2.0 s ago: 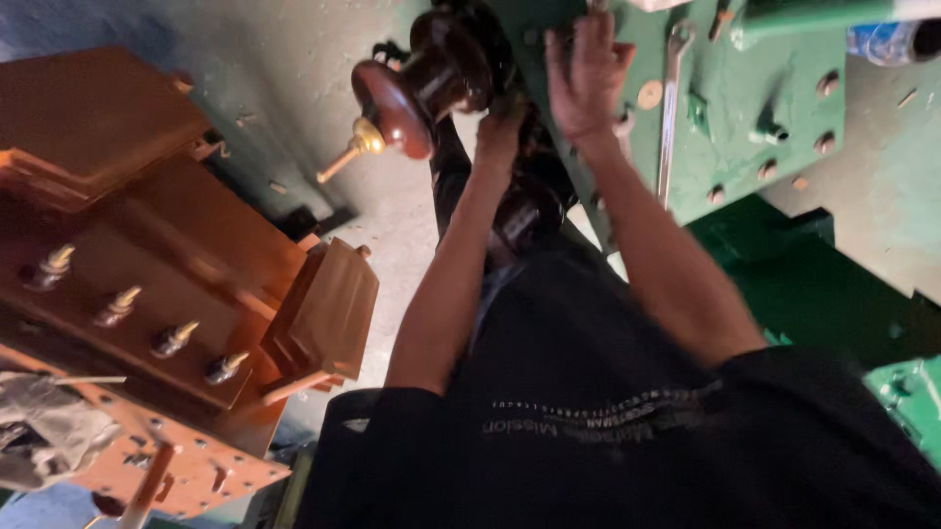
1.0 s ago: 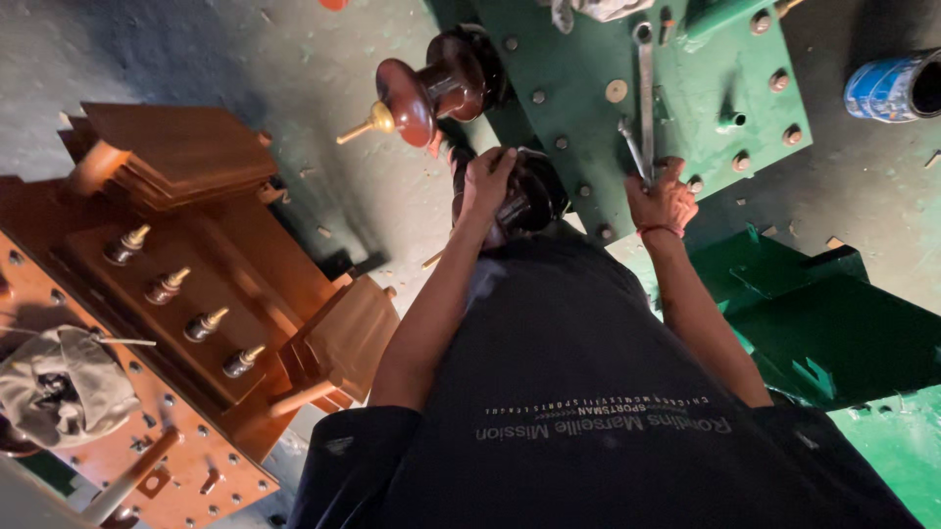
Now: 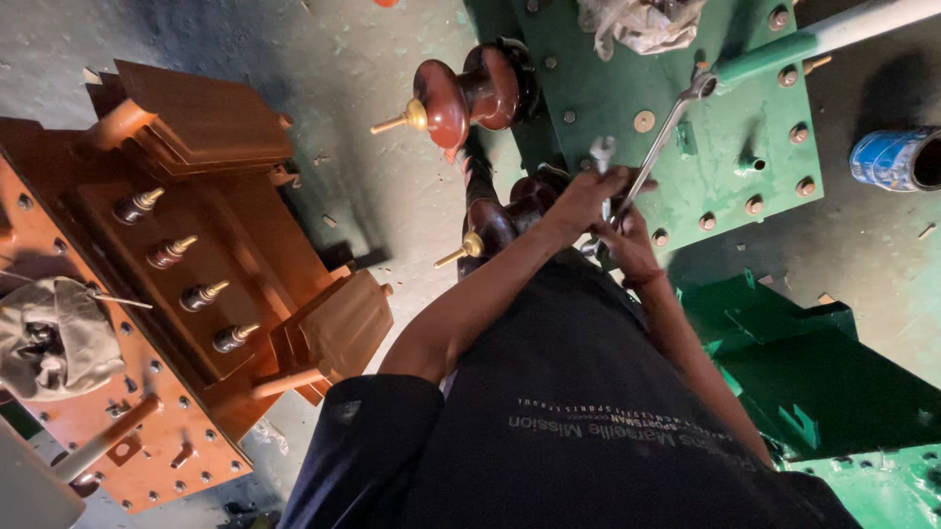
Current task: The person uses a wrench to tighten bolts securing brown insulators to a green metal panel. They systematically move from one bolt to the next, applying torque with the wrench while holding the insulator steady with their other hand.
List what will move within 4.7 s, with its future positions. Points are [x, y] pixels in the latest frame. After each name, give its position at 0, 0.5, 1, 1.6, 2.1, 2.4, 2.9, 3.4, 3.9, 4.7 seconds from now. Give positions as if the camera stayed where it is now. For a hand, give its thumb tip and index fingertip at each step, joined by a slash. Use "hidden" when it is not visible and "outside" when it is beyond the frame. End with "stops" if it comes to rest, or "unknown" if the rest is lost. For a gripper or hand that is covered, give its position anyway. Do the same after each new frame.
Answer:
long ring wrench: [650, 159] [624, 145] [573, 128] [563, 125] [582, 151] [629, 134] [654, 124] [672, 136] [678, 149] [657, 118]
short open-end wrench: [604, 179] [503, 134] hidden hidden hidden hidden hidden hidden hidden hidden
left hand: [619, 175]/[640, 178] [524, 136]/[520, 130] [547, 119]/[542, 109] [547, 124]/[554, 122] [579, 105]/[555, 106] [573, 104]/[558, 104] [580, 101]/[567, 101] [585, 111]/[566, 116] [584, 105]/[559, 107] [576, 89]/[560, 91]
right hand: [601, 223]/[608, 202] [654, 218]/[653, 235] [623, 225]/[613, 241] [618, 189]/[616, 224] [593, 188]/[603, 209] [601, 183]/[606, 215] [616, 159]/[624, 190] [618, 165]/[630, 197] [598, 166]/[605, 200] [588, 209]/[606, 210]

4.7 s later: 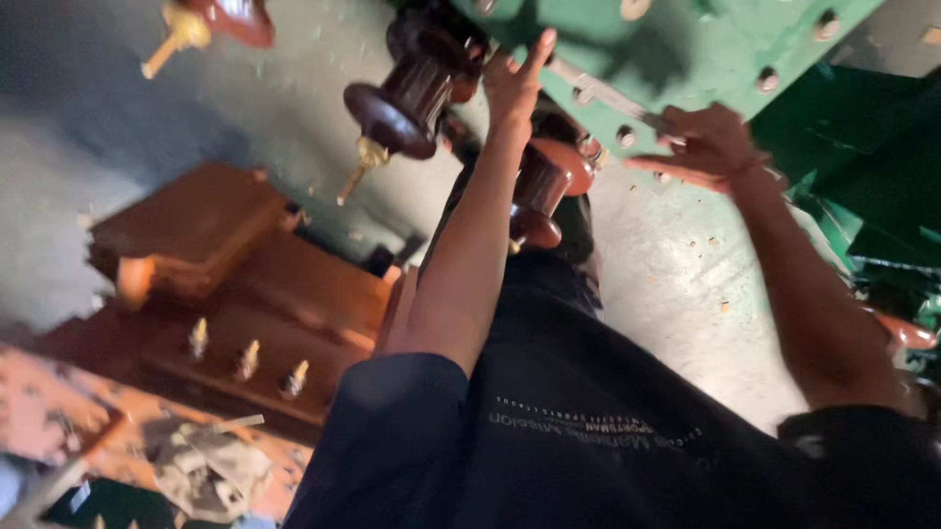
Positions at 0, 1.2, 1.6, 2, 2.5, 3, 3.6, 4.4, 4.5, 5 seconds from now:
long ring wrench: [620, 103] [618, 131] [608, 156] [584, 151] [609, 137] [613, 135] [666, 86] [684, 79] [667, 85] [624, 144]
left hand: [559, 35]/[546, 41] [569, 55]/[555, 49] [568, 49]/[558, 47] [570, 38]/[562, 41] [563, 40]/[547, 27] [553, 57]/[552, 64] [589, 31]/[579, 35] [599, 24]/[579, 13] [601, 23]/[580, 14] [636, 23]/[617, 46]
right hand: [635, 165]/[663, 148] [639, 208]/[641, 174] [622, 252]/[621, 207] [566, 244]/[583, 195] [625, 234]/[629, 190] [613, 273]/[613, 181] [710, 170]/[710, 124] [752, 174]/[726, 121] [730, 192]/[708, 134] [617, 253]/[622, 183]

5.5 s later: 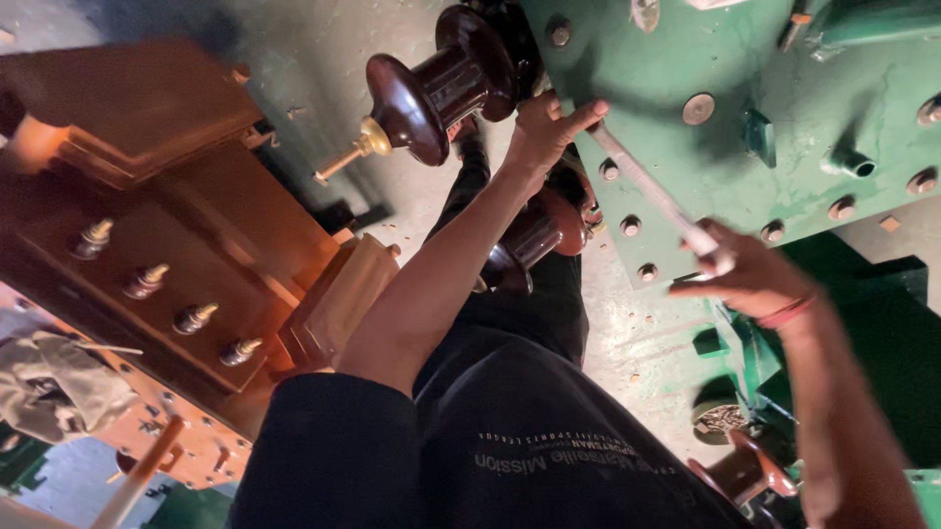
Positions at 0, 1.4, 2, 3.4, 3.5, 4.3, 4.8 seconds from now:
long ring wrench: [654, 194] [679, 168] [646, 199] [721, 143] [726, 151] [724, 191] [701, 109]
left hand: [603, 109]/[585, 116] [692, 49]/[663, 56] [659, 92]/[643, 102] [713, 6]/[673, 18] [722, 6]/[681, 18] [651, 114]/[649, 107] [492, 145]/[491, 147]
right hand: [674, 289]/[677, 246] [697, 273]/[687, 224] [660, 226]/[653, 244] [745, 250]/[763, 216] [738, 259]/[753, 223] [714, 182]/[712, 211] [709, 99]/[682, 135]

